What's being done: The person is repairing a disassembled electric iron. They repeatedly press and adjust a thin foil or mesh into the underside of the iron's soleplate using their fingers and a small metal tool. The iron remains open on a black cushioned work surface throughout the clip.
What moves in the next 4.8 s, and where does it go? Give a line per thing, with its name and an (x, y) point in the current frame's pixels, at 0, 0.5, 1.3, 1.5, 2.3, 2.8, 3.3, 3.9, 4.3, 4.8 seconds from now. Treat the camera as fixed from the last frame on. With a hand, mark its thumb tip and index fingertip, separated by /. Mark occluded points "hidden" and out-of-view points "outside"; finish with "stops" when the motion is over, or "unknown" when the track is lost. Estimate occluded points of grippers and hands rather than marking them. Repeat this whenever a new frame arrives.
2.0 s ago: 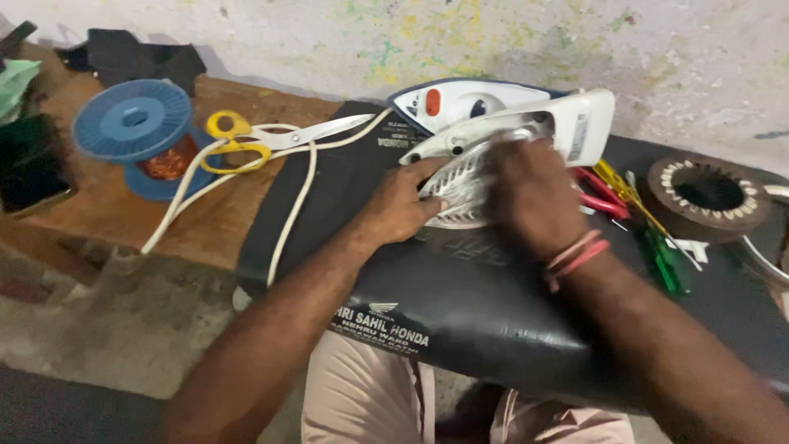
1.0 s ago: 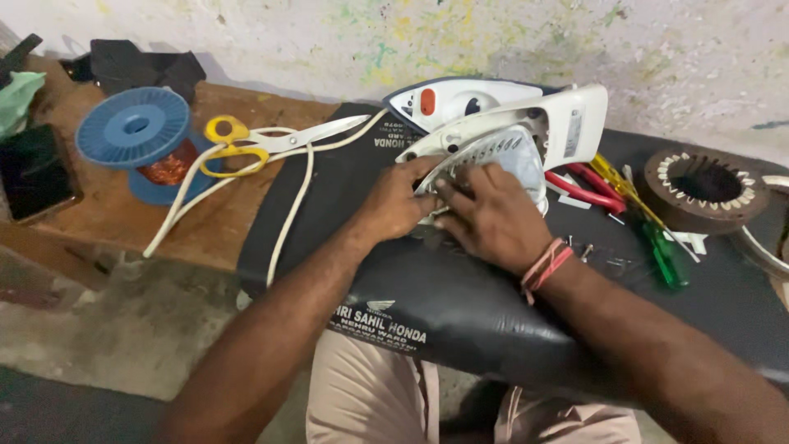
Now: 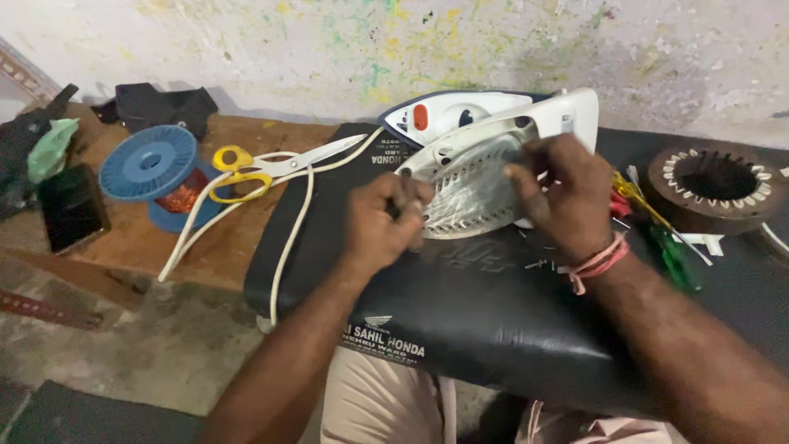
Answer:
small dark green sandpaper piece: (401, 201) (423, 201) (430, 182) (430, 186) (428, 202) (426, 205) (430, 205) (409, 219) (428, 212) (422, 216)
left hand: (417, 204)/(405, 208) (422, 206)/(423, 187) (435, 181)/(420, 178) (435, 188)/(427, 184) (440, 173)/(414, 187) (437, 175)/(413, 192) (438, 177)/(411, 193) (430, 191)/(411, 196) (440, 182)/(413, 194) (432, 186)/(410, 197)
right hand: (506, 171)/(527, 158) (458, 240)/(453, 156) (461, 244)/(451, 168) (464, 244)/(452, 165) (460, 246)/(452, 163) (461, 245)/(451, 161) stops

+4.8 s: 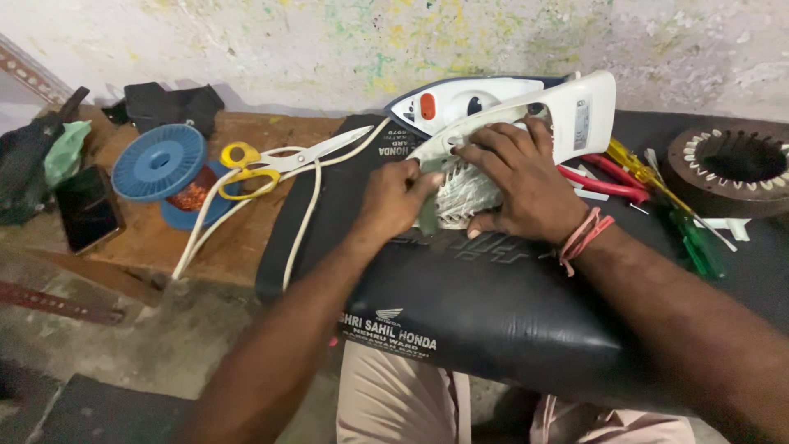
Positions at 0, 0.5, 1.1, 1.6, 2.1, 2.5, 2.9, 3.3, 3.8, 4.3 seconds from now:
small dark green sandpaper piece: (428, 208) (417, 213) (414, 214) (403, 205) (400, 199) (439, 213) (472, 187) (476, 191) (508, 175) (484, 201)
left hand: (436, 177)/(415, 189) (434, 184)/(420, 181) (431, 182)/(414, 187) (429, 194)/(413, 193) (395, 167)/(385, 182) (452, 169)/(424, 191) (464, 184)/(452, 154) (466, 195)/(466, 185) (436, 166)/(435, 163) (441, 176)/(443, 166)
right hand: (464, 235)/(458, 146) (466, 233)/(456, 148) (469, 235)/(456, 148) (467, 233)/(455, 148) (467, 233)/(453, 148) (455, 227)/(466, 161) (482, 197)/(488, 192) (482, 205)/(490, 211) (505, 189)/(508, 154) (482, 186)/(484, 175)

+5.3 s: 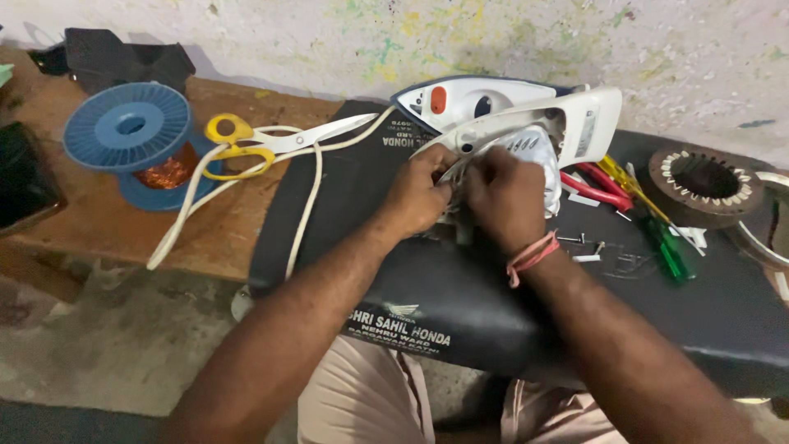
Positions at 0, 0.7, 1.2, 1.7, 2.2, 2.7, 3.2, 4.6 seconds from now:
small dark green sandpaper piece: (464, 220) (465, 213) (470, 209) (470, 218) (465, 222) (470, 213) (472, 208) (489, 204)

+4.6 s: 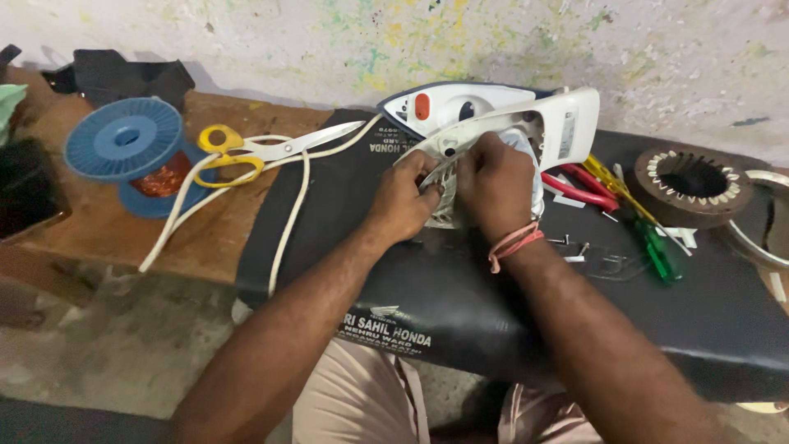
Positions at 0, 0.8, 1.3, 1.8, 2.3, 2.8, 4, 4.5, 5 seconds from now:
small dark green sandpaper piece: (461, 207) (461, 215) (450, 233) (457, 221) (492, 191) (475, 193) hidden hidden (490, 140)
right hand: (457, 162)/(467, 171) (460, 164)/(470, 171) (454, 172)/(463, 175) (460, 164)/(464, 166) (492, 146)/(508, 150) (478, 173)/(478, 164) (467, 187)/(455, 158) (463, 194)/(453, 165) (471, 188)/(464, 155)

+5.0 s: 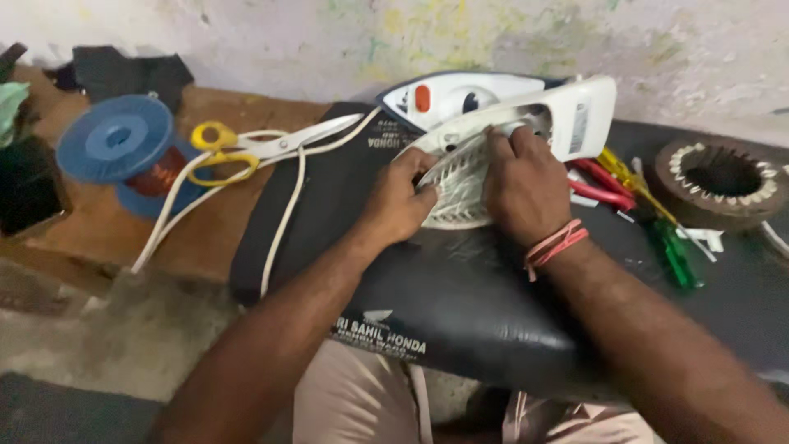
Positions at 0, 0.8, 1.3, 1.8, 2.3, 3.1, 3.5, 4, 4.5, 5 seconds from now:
small dark green sandpaper piece: (496, 133) (428, 174) (465, 145) hidden hidden hidden (470, 178) (455, 174) (462, 174) (442, 180)
left hand: (427, 189)/(430, 169) (425, 167)/(435, 165) (411, 152)/(434, 163) (414, 146)/(441, 160) (411, 147)/(437, 157) (411, 149)/(440, 159) (427, 159)/(426, 151) (460, 196)/(441, 190) (444, 196)/(440, 191) (424, 193)/(432, 180)
right hand: (475, 186)/(467, 151) (457, 207)/(443, 183) (456, 199)/(447, 168) (448, 216)/(427, 189) (458, 202)/(446, 177) (462, 197)/(455, 178) (462, 174)/(455, 154) (478, 183)/(463, 153) (485, 166)/(487, 139) (459, 185)/(459, 184)

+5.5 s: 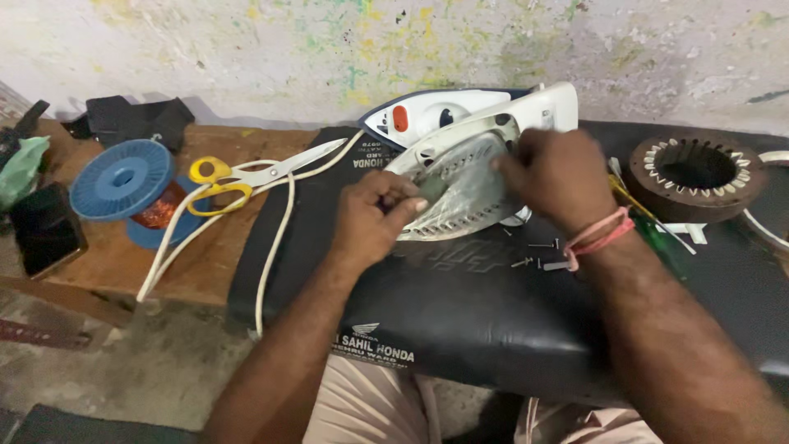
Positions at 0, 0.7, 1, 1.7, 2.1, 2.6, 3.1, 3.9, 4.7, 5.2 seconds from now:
small dark green sandpaper piece: (428, 192) (439, 194) (457, 193) (452, 158) (456, 164) (457, 177) (453, 154) (447, 195) (452, 184) (465, 181)
left hand: (419, 204)/(409, 192) (438, 207)/(414, 182) (462, 194)/(435, 164) (462, 165)/(430, 167) (463, 166)/(433, 160) (460, 180)/(431, 163) (455, 163)/(426, 167) (460, 187)/(436, 165) (462, 181)/(434, 164) (467, 182)/(424, 171)
right hand: (495, 155)/(517, 153) (489, 191)/(519, 168) stops

